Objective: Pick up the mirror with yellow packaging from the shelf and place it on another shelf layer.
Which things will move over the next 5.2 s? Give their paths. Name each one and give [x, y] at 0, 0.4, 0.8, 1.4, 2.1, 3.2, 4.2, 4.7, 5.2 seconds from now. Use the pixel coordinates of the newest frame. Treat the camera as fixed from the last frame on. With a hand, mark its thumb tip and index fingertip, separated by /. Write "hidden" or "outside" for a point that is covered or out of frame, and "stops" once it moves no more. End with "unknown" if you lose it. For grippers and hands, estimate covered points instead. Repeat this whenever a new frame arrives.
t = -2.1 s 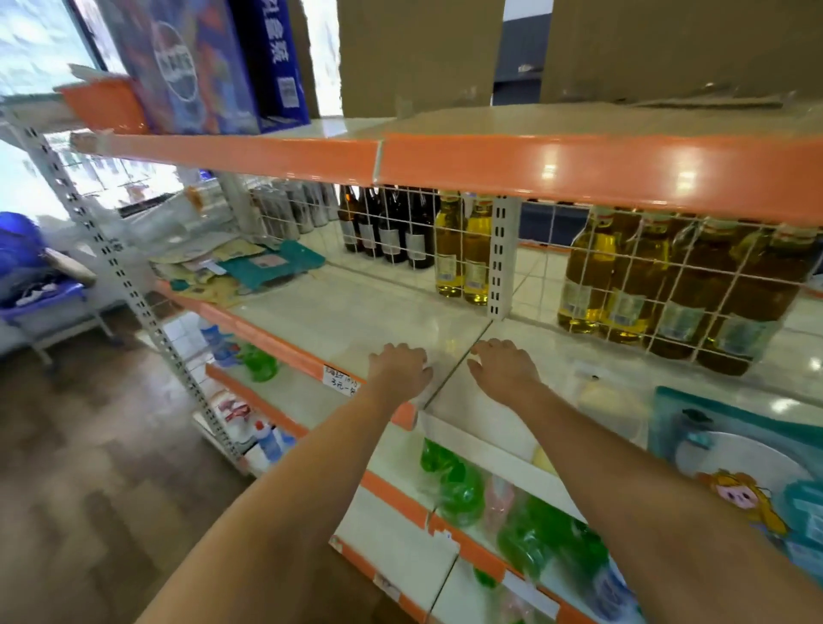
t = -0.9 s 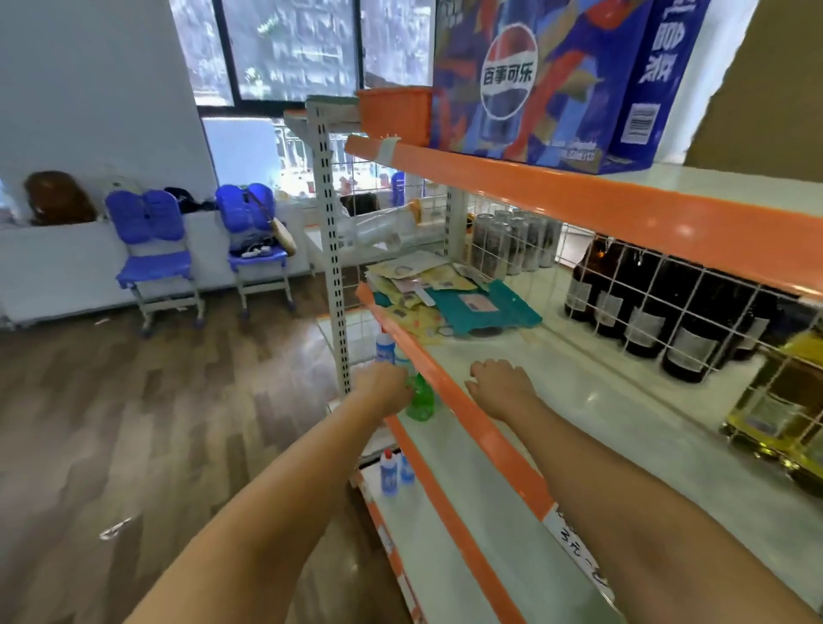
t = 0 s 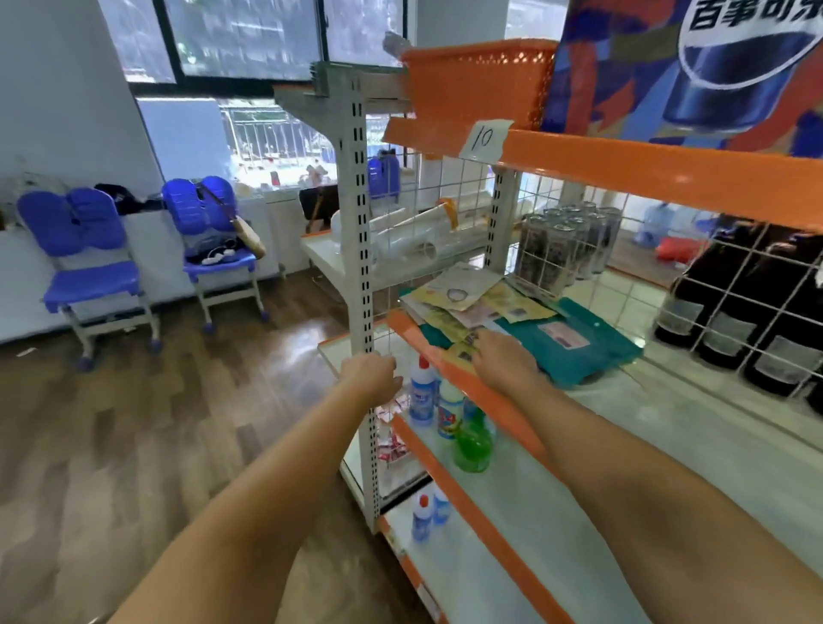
green mirror in yellow packaging: [457, 287] [457, 287] [457, 287] [459, 290] [467, 287] [638, 422] outside hidden hidden
left hand: [399, 374]/[388, 366] [403, 319]/[397, 319] [412, 285]/[414, 287] [432, 287]/[428, 291] [436, 282]/[434, 286] [581, 366]/[584, 367] outside unknown
right hand: [474, 347]/[481, 340] [475, 298]/[482, 304] [483, 290]/[488, 294] [482, 280]/[487, 279] [485, 278]/[488, 282] [672, 430]/[671, 436] unknown

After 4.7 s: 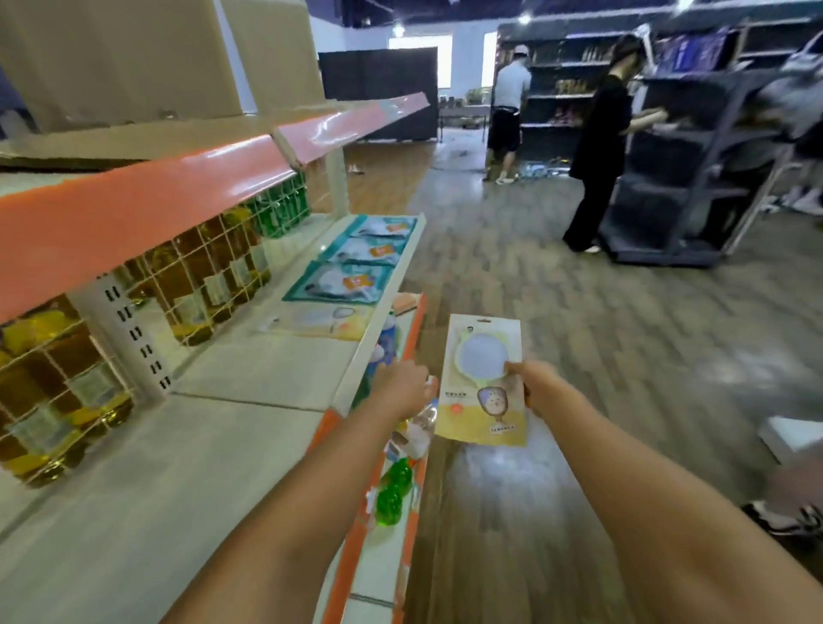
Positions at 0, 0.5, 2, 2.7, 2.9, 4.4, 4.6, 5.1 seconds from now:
green mirror in yellow packaging: [482, 380] [541, 346] [411, 273] [359, 282] [348, 289] [300, 338] [299, 347] [305, 349]
left hand: [428, 376]/[419, 376] [494, 334]/[484, 334] [383, 275]/[377, 283] [349, 288]/[342, 300] [333, 296]/[333, 308] [265, 354]/[266, 358] [264, 363]/[260, 370] [267, 369]/[256, 380]
right hand: [502, 369]/[502, 371] [557, 333]/[559, 339] [418, 259]/[419, 263] [356, 270]/[357, 274] [342, 279]/[344, 282] [314, 285]/[311, 293] [315, 287]/[310, 297] [314, 293]/[310, 300]

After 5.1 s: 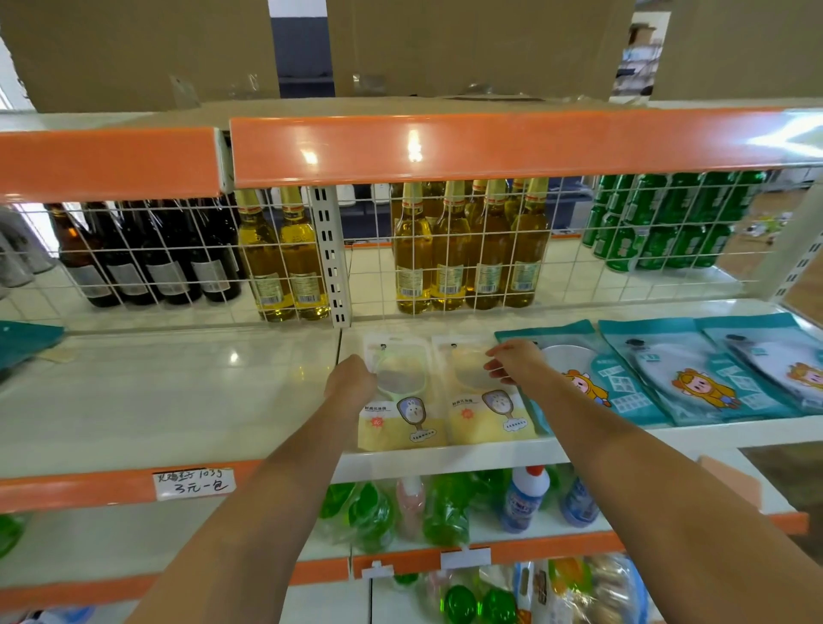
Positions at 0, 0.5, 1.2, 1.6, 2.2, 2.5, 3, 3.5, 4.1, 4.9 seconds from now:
left hand: [370, 374]/[362, 374] [374, 369]/[361, 353] [318, 405]/[302, 389] [135, 468]/[109, 440] outside outside outside outside outside outside
right hand: [501, 354]/[487, 356] [490, 352]/[484, 351] [381, 388]/[379, 378] [179, 432]/[182, 412] outside outside outside outside outside outside

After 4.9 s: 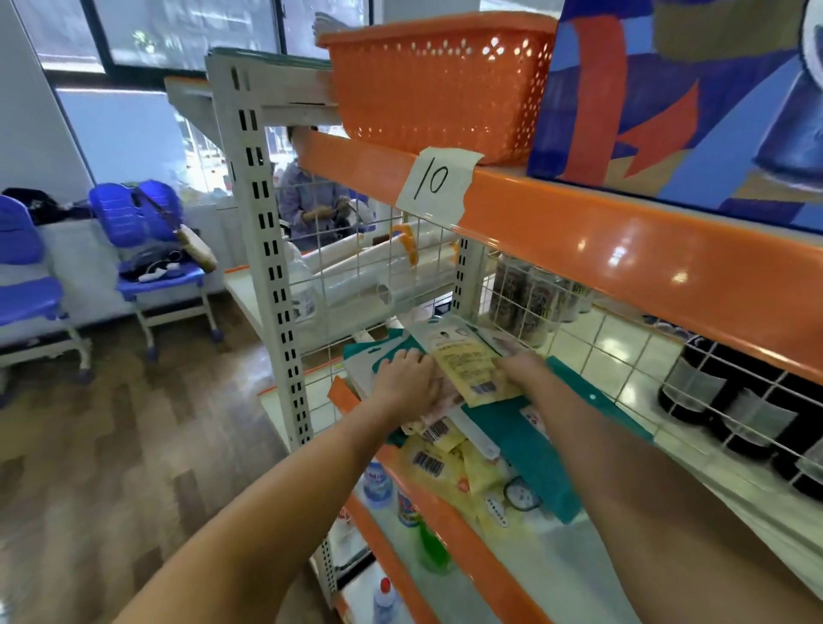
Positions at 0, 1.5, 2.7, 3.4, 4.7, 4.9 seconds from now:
pink mirror in yellow packaging: [462, 359] [499, 377] outside hidden hidden hidden
left hand: [439, 374]/[431, 361] [446, 374]/[436, 377] outside/[798, 580] outside unknown
right hand: [494, 360]/[506, 354] [503, 410]/[503, 400] outside unknown

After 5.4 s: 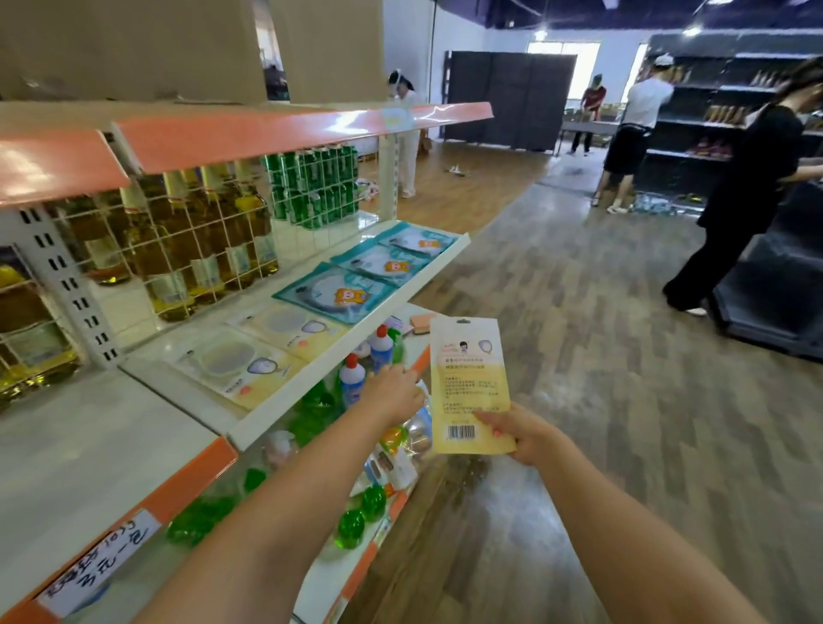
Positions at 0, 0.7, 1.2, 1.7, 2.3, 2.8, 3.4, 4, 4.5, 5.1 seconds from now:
pink mirror in yellow packaging: [469, 385] [447, 352] [431, 342] [418, 326] [398, 317] [412, 325] [351, 333] [214, 365] [150, 410] [171, 410]
left hand: [423, 384]/[412, 372] [416, 322]/[405, 329] [411, 319]/[411, 323] [397, 304]/[398, 306] [397, 308]/[392, 311] [391, 317]/[385, 328] [318, 321]/[322, 330] [161, 361]/[165, 371] [99, 408]/[107, 419] [127, 416]/[104, 436]
right hand: [473, 417]/[469, 409] [447, 380]/[442, 373] [438, 367]/[432, 362] [444, 341]/[452, 330] [449, 340]/[429, 319] [436, 341]/[431, 339] [400, 324]/[394, 327] [275, 334]/[266, 330] [231, 357]/[225, 355] [230, 358]/[228, 356]

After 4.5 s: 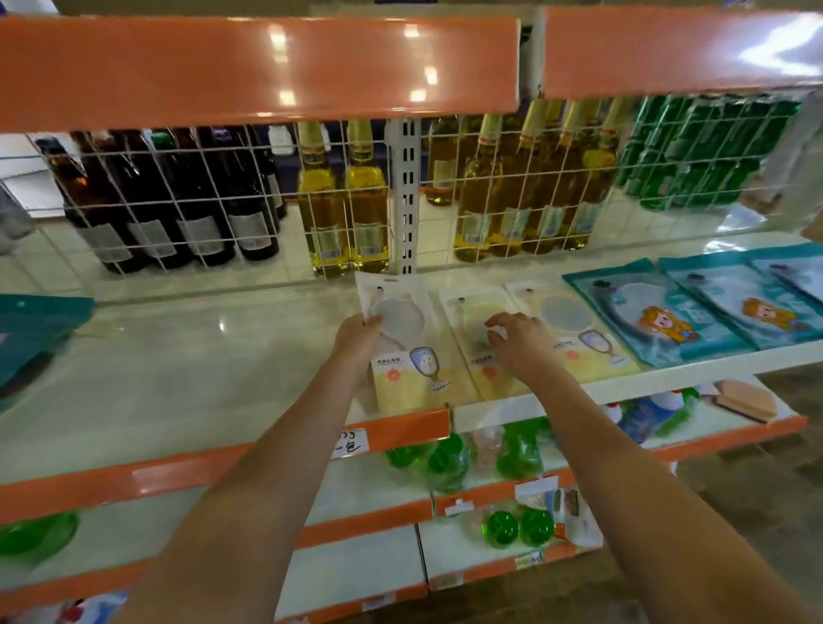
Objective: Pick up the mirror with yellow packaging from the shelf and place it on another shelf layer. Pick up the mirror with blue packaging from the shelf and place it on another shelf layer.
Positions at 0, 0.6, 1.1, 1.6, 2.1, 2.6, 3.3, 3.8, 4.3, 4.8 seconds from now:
mirror in teal-blue packaging: [31, 331] [31, 331] [31, 331] [31, 331] [31, 331] [31, 331] [31, 331] [31, 331] [31, 331] outside
left hand: [379, 315]/[380, 326] [392, 333]/[372, 339] [396, 334]/[373, 334] [402, 345]/[380, 329] [339, 375]/[309, 354] [123, 467]/[85, 449] outside outside outside outside
right hand: [493, 330]/[488, 322] [490, 328]/[490, 323] [494, 327]/[492, 322] [468, 333]/[462, 313] [373, 365]/[366, 343] [181, 427]/[179, 400] outside outside outside/[1, 335] [19, 366]/[23, 369]

